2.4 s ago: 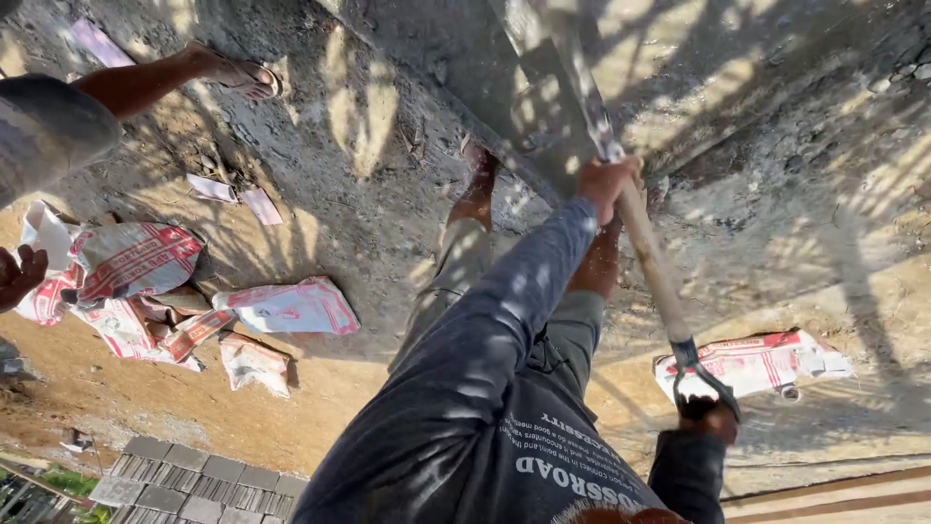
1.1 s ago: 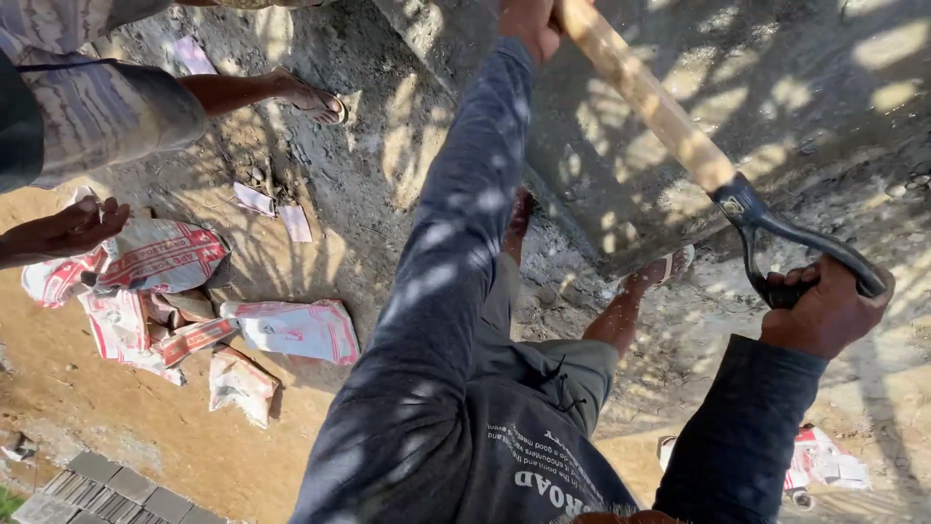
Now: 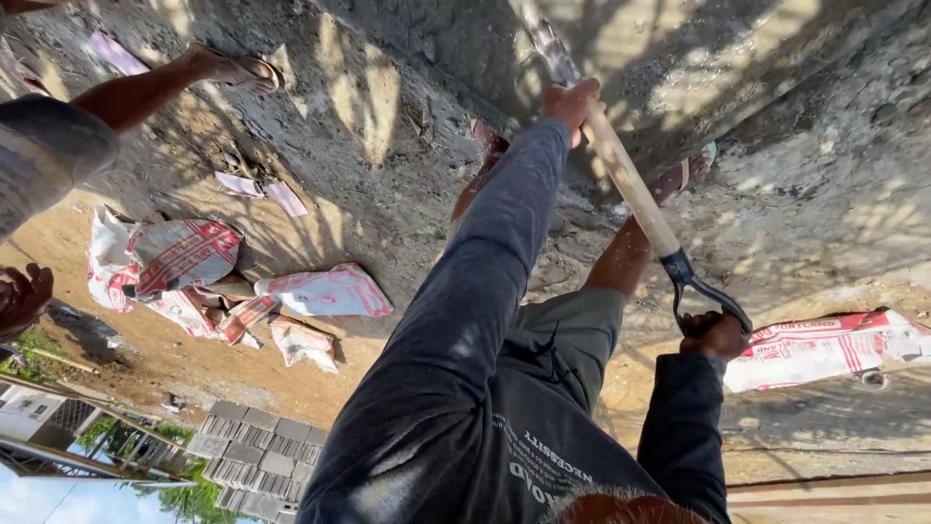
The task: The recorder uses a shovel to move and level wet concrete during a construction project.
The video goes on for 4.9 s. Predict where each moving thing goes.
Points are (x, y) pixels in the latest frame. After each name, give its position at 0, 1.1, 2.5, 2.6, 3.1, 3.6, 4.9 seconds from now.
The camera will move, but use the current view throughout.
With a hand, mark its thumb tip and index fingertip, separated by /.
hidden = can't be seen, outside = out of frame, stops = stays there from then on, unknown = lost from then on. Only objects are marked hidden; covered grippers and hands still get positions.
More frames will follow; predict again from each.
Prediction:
shovel with wooden shaft and black D-grip: (626, 178) (249, 78) outside outside outside outside (600, 438)
right hand: (732, 308)/(726, 317) (583, 351)/(632, 380) outside outside outside outside outside

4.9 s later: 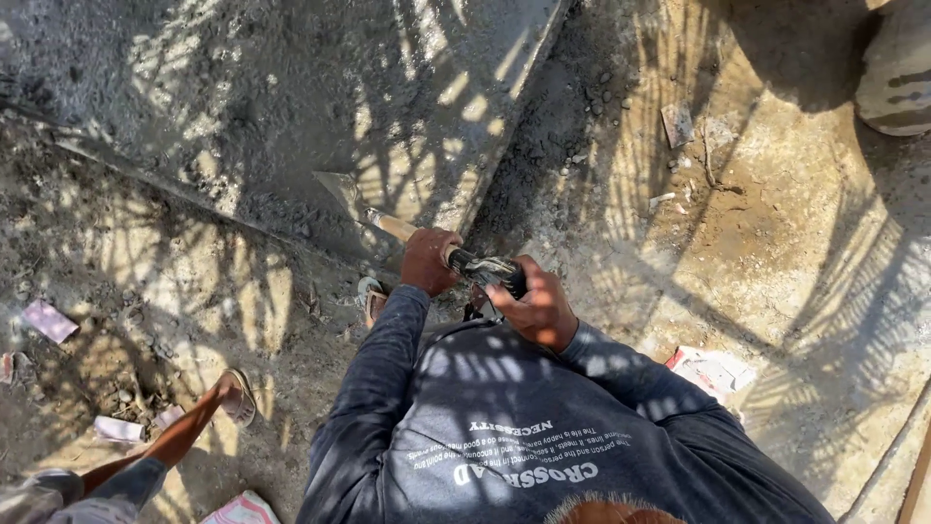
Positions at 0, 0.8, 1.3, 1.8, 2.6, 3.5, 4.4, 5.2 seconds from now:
shovel with wooden shaft and black D-grip: (410, 237) (401, 238) (390, 242) (394, 241) (390, 240) stops
right hand: (492, 283)/(497, 273) (488, 290)/(498, 275) (470, 301)/(474, 290) (475, 292)/(492, 279) (480, 284)/(491, 275) (473, 279)/(483, 271) (473, 277)/(484, 269) (476, 272)/(486, 266)

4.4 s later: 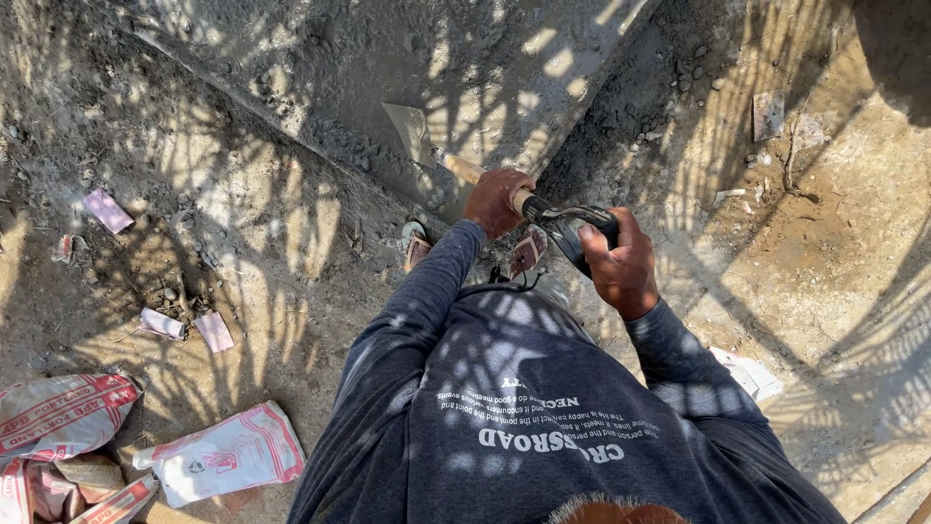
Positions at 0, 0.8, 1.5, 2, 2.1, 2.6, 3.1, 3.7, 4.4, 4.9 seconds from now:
shovel with wooden shaft and black D-grip: (479, 178) (479, 176) (488, 168) (488, 169) (487, 172) (485, 183) (478, 182) (494, 187) (655, 158) (629, 174)
left hand: (532, 213)/(532, 190) (532, 211)/(531, 189) (528, 201)/(530, 180) (520, 201)/(522, 179) (520, 201)/(521, 181) (533, 207)/(531, 189) (534, 206)/(534, 187) (506, 203)/(504, 183) (632, 157)/(641, 139) (602, 182)/(613, 162)
right hand: (585, 228)/(591, 223) (587, 223)/(592, 220) (580, 211)/(592, 210) (590, 215)/(585, 213) (592, 220)/(580, 218) (607, 228)/(597, 230) (613, 217)/(599, 224) (577, 242)/(586, 237) (730, 269)/(771, 266) (727, 280)/(759, 276)

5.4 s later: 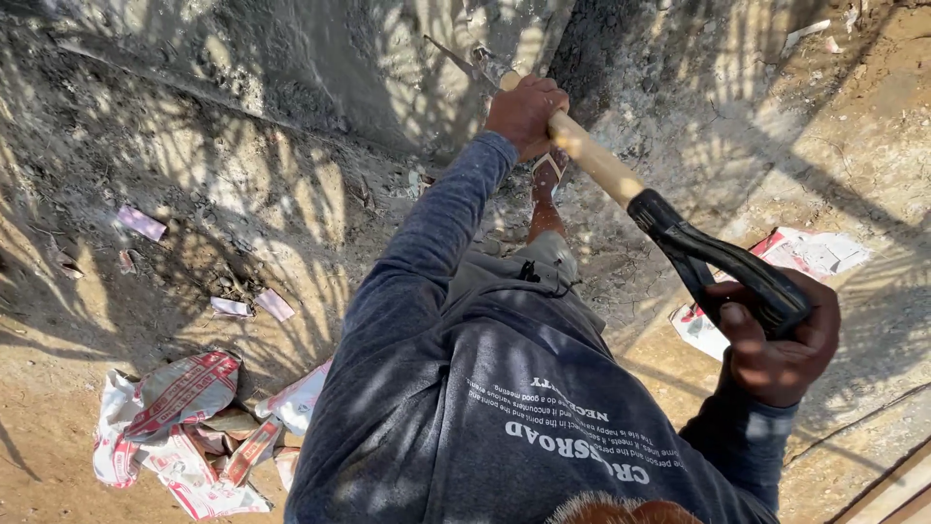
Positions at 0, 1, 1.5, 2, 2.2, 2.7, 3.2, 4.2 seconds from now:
shovel with wooden shaft and black D-grip: (577, 146) (613, 126) (577, 158) (589, 114) (573, 124) (566, 177) (539, 179) (380, 211)
left hand: (554, 131)/(562, 111) (597, 117)/(607, 96) (563, 146)/(570, 126) (605, 89)/(610, 70) (589, 105)/(594, 81) (570, 163)/(578, 142) (540, 178)/(547, 145) (397, 244)/(402, 243)
right hand: (714, 306)/(748, 288) (718, 294)/(756, 259) (715, 328)/(746, 295) (607, 322)/(633, 272) (603, 318)/(621, 265) (670, 372)/(684, 334) (616, 365)/(626, 312) (484, 219)/(494, 208)

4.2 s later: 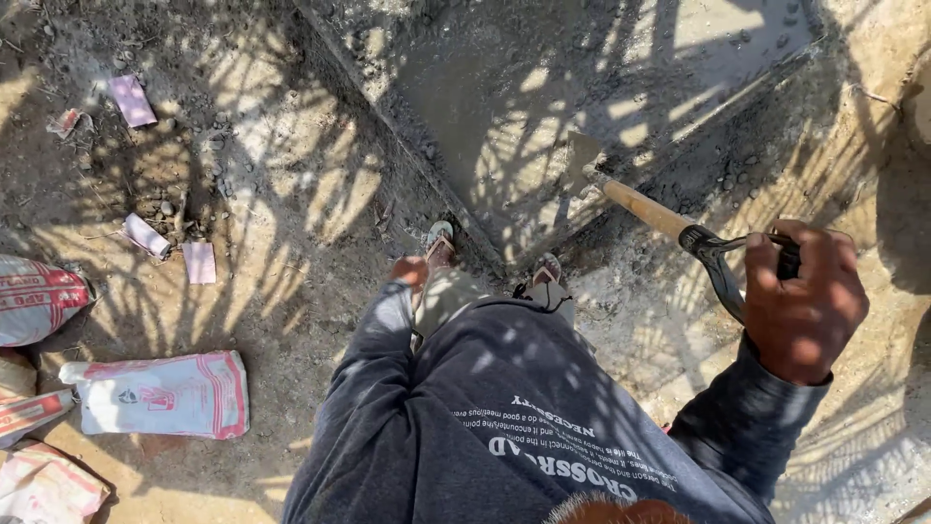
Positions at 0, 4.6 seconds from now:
left hand: (426, 269)/(429, 271) (549, 378)/(547, 378)

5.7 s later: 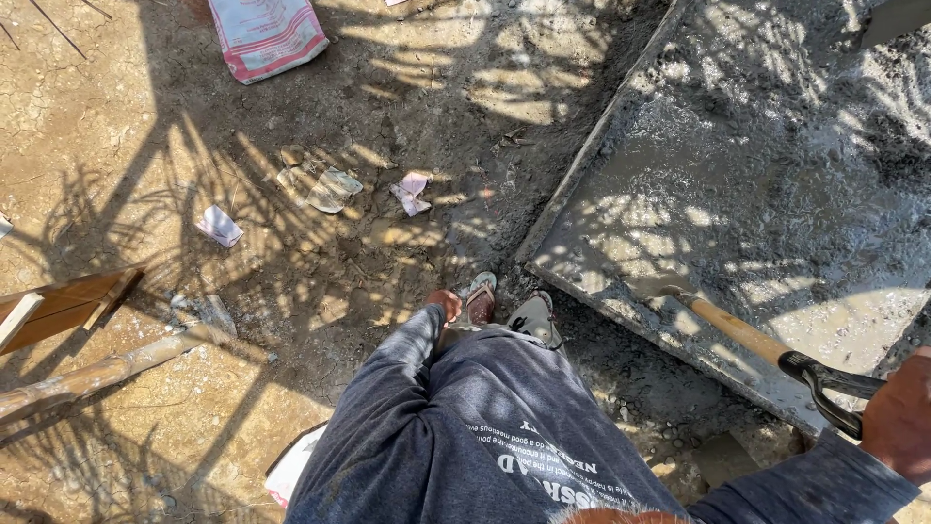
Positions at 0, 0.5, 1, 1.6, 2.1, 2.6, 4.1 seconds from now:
left hand: (458, 311)/(457, 312) (462, 311)/(459, 310) (462, 305)/(461, 307) (468, 321)/(459, 323) (476, 324)/(467, 332) (458, 333)/(450, 337) (449, 310)/(439, 317)

